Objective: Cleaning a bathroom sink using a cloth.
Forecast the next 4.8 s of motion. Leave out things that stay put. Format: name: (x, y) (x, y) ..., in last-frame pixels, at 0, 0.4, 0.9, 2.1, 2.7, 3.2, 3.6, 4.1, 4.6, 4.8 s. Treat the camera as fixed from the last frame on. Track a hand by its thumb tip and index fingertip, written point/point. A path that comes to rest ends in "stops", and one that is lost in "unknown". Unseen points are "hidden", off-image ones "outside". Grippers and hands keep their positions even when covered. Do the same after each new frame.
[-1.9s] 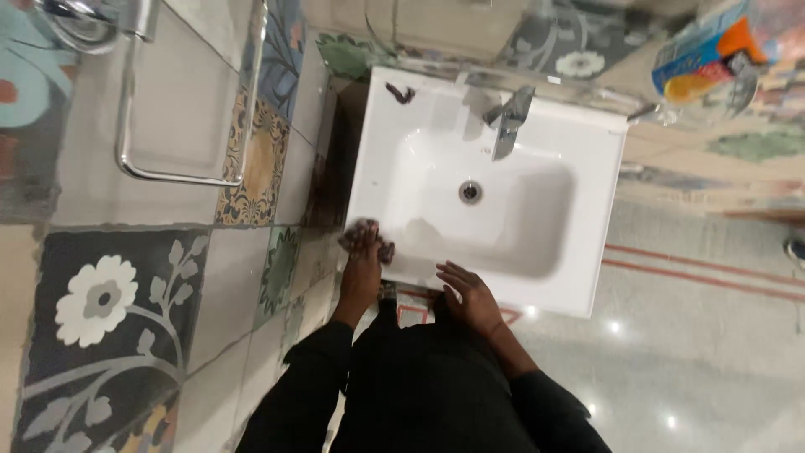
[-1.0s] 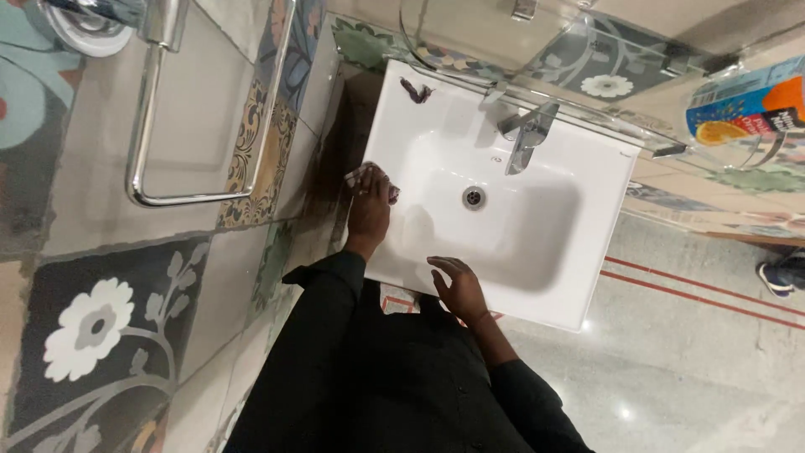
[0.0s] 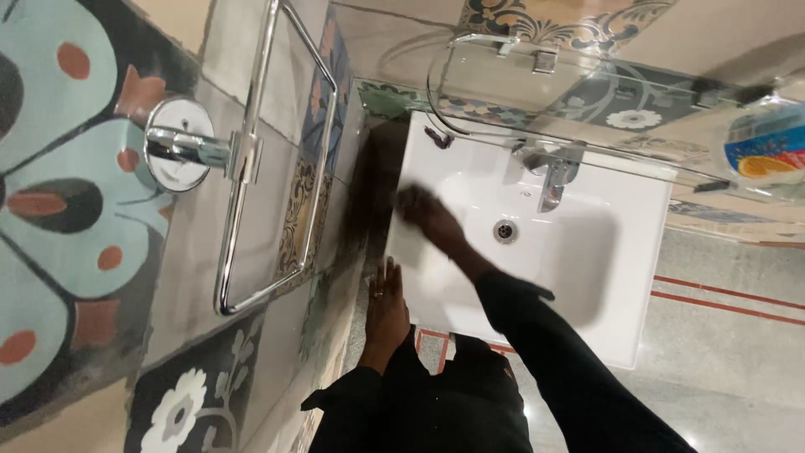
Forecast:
purple checked cloth: (411, 201) (411, 190) (418, 135) (420, 128) (416, 173) (472, 164) (478, 170) (499, 164) (491, 179) (444, 172)
small dark fabric scrap: (439, 138) (439, 138) (439, 138) (439, 138) (439, 138) (449, 147) (411, 163) stops
left hand: (401, 300)/(393, 263) (400, 309)/(395, 267) (397, 295)/(397, 252) (405, 287)/(402, 233) stops
right hand: (406, 218)/(402, 199) (407, 204)/(405, 190) (413, 154)/(411, 149) (410, 140)/(411, 137) (409, 181)/(407, 176) (470, 157)/(466, 150) (479, 172)/(478, 166) (477, 177)/(479, 167) (475, 175)/(479, 171) (440, 177)/(438, 164)

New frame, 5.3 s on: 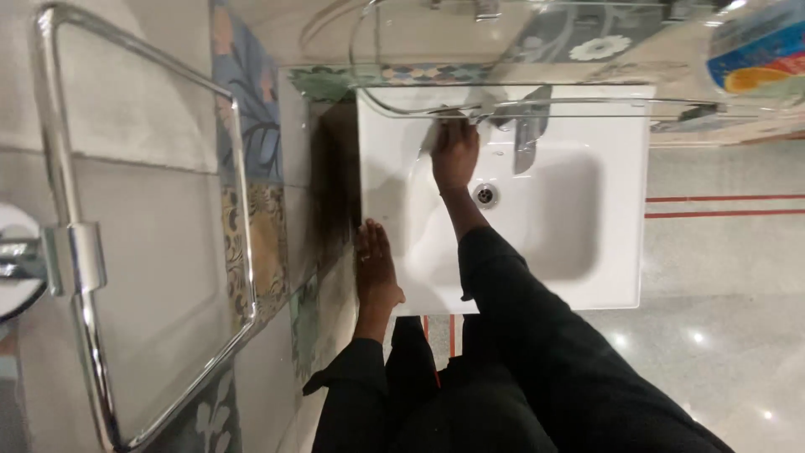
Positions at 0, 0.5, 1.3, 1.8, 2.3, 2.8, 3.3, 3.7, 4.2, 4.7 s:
purple checked cloth: (452, 126) (441, 139) (418, 218) (418, 221) (417, 250) (418, 182) (480, 263) (459, 258) (515, 240) (448, 240)
left hand: (405, 298)/(378, 225) (404, 296)/(376, 226) (408, 300)/(378, 227) (412, 298)/(380, 228) (399, 298)/(396, 226) (401, 300)/(395, 224) (406, 300)/(399, 225) (399, 294)/(398, 229) (395, 284)/(395, 236) (392, 287)/(394, 239)
right hand: (435, 134)/(435, 122) (457, 152)/(455, 134) (420, 233)/(417, 221) (414, 222)/(414, 218) (416, 253)/(414, 245) (415, 197)/(415, 188) (479, 273)/(476, 269) (457, 267)/(458, 265) (503, 244)/(505, 247) (448, 248)/(444, 244)

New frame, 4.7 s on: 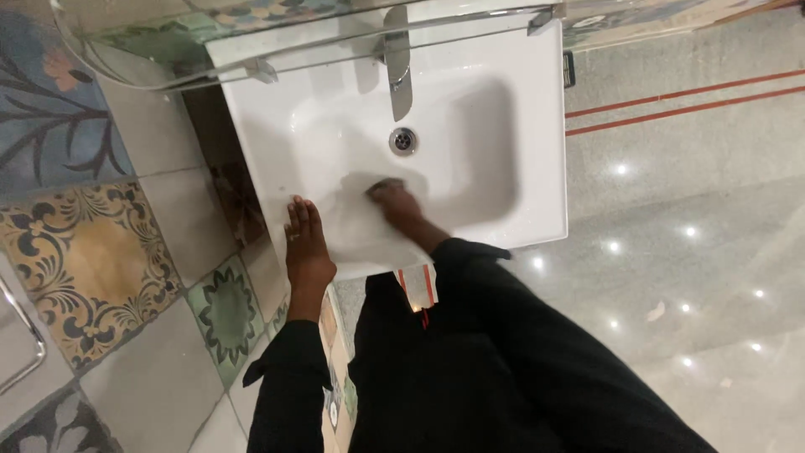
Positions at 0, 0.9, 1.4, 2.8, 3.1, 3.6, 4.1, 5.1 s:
purple checked cloth: (384, 190) (429, 170) (450, 122) (402, 135) (366, 197) (467, 102) (468, 203) (458, 227)
chrome faucet lever: (398, 50) (398, 50) (398, 50) (398, 50) (398, 50) (398, 50) (398, 50) (402, 66)
left hand: (316, 252)/(306, 203) (313, 252)/(304, 202) (315, 252)/(310, 202) (317, 254)/(307, 203) (316, 253)/(308, 200) (317, 250)/(310, 199) (319, 246)/(308, 196) (414, 79)/(390, 53)
right hand: (384, 199)/(381, 195) (421, 188)/(411, 180) (431, 123)/(431, 113) (387, 151)/(388, 136) (377, 207)/(363, 206) (464, 127)/(467, 114) (469, 213)/(476, 211) (454, 220)/(452, 216)

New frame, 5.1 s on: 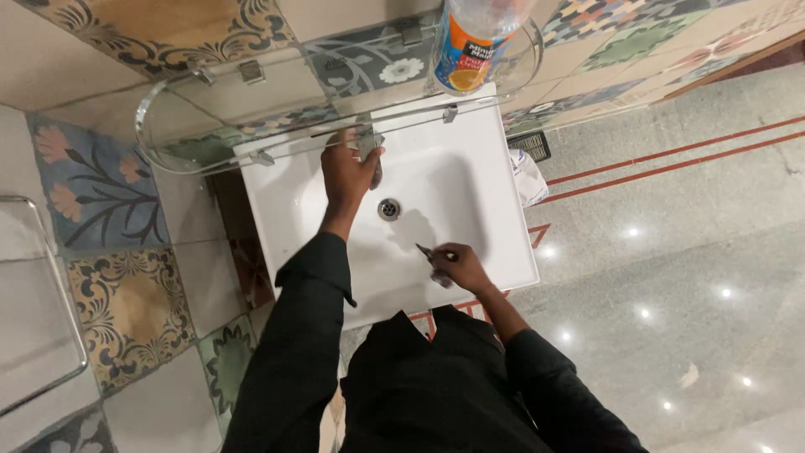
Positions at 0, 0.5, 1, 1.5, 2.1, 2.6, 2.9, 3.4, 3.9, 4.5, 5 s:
purple checked cloth: (438, 264) (387, 211) (384, 194) (383, 198) (386, 199) (379, 208) (379, 216) (373, 206) (377, 211) stops
left hand: (379, 145)/(360, 130) (386, 140)/(363, 136) (360, 163)/(352, 149) (384, 183)/(383, 183) (374, 188)/(377, 179) (372, 179)/(378, 188) (367, 182)/(375, 198) (372, 199)/(362, 196) (377, 203)/(373, 193) (385, 193)/(375, 193) (377, 195)/(376, 200)
right hand: (434, 257)/(432, 255) (388, 199)/(385, 198) (389, 185)/(382, 180) (390, 188)/(386, 182) (399, 195)/(394, 187) (429, 237)/(422, 229) (441, 248)/(435, 241) (436, 243)/(431, 234) (434, 219)/(427, 213) (444, 223)/(437, 217) (452, 225)/(445, 218)

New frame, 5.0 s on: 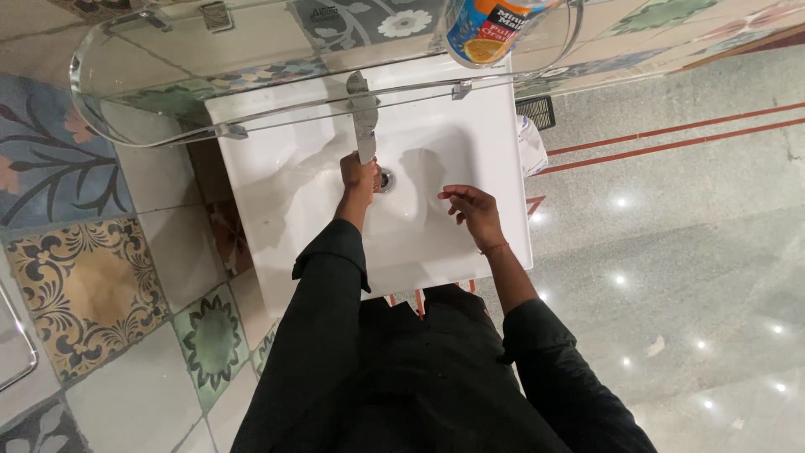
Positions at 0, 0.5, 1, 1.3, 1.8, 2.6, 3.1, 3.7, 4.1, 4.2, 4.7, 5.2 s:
purple checked cloth: (372, 175) (351, 182) (345, 223) (353, 218) (378, 211) (372, 216) (369, 232) (384, 247) (386, 243) (386, 236) (388, 234) (395, 248)
left hand: (373, 157)/(372, 163) (365, 179)/(356, 176) (356, 228)/(345, 211) (366, 220)/(356, 204) (387, 214)/(374, 201) (386, 202)/(381, 228) (369, 235)/(359, 219) (356, 245)/(369, 231) (370, 242)/(367, 226) (363, 232)/(364, 225) (357, 218)/(351, 219) (379, 243)/(383, 229)
right hand: (453, 198)/(445, 189) (424, 191)/(418, 185) (377, 144)/(366, 144) (393, 151)/(381, 156) (392, 214)/(382, 213) (421, 229)/(411, 223) (414, 239)/(408, 231) (396, 242)/(398, 236) (408, 226)/(407, 226) (413, 219)/(411, 224) (405, 229)/(419, 224) (387, 269)/(388, 234)

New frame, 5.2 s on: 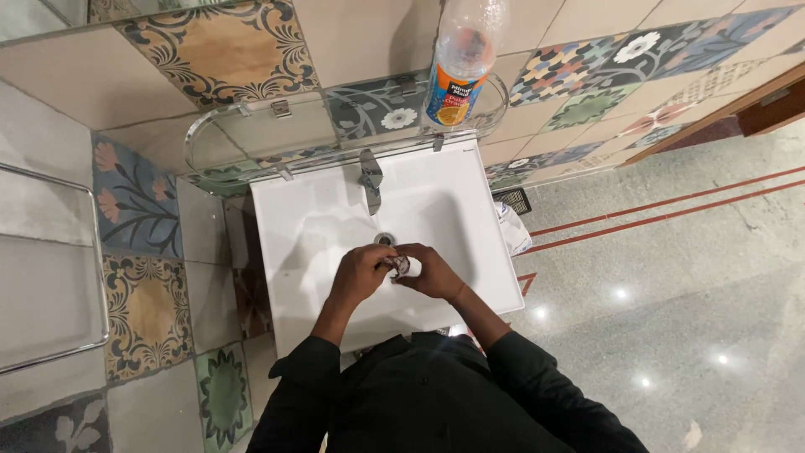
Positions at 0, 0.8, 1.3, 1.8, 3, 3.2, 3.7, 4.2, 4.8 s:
purple checked cloth: (400, 266) (398, 261) (396, 264) (401, 287) (384, 232) (383, 241) (421, 256) (387, 255) (388, 274)
left hand: (386, 263)/(390, 251) (370, 258)/(367, 248) (365, 257)/(380, 244) (389, 282)/(382, 257) (368, 221)/(359, 206) (383, 173)/(358, 157) (373, 173)/(353, 143) (392, 264)/(384, 246) (383, 283)/(377, 268)
right hand: (394, 282)/(394, 253) (420, 249)/(409, 250) (427, 263)/(405, 260) (402, 290)/(399, 283) (380, 234)/(377, 224) (395, 247)/(392, 238) (430, 247)/(423, 250) (392, 268)/(392, 244) (398, 276)/(383, 264)

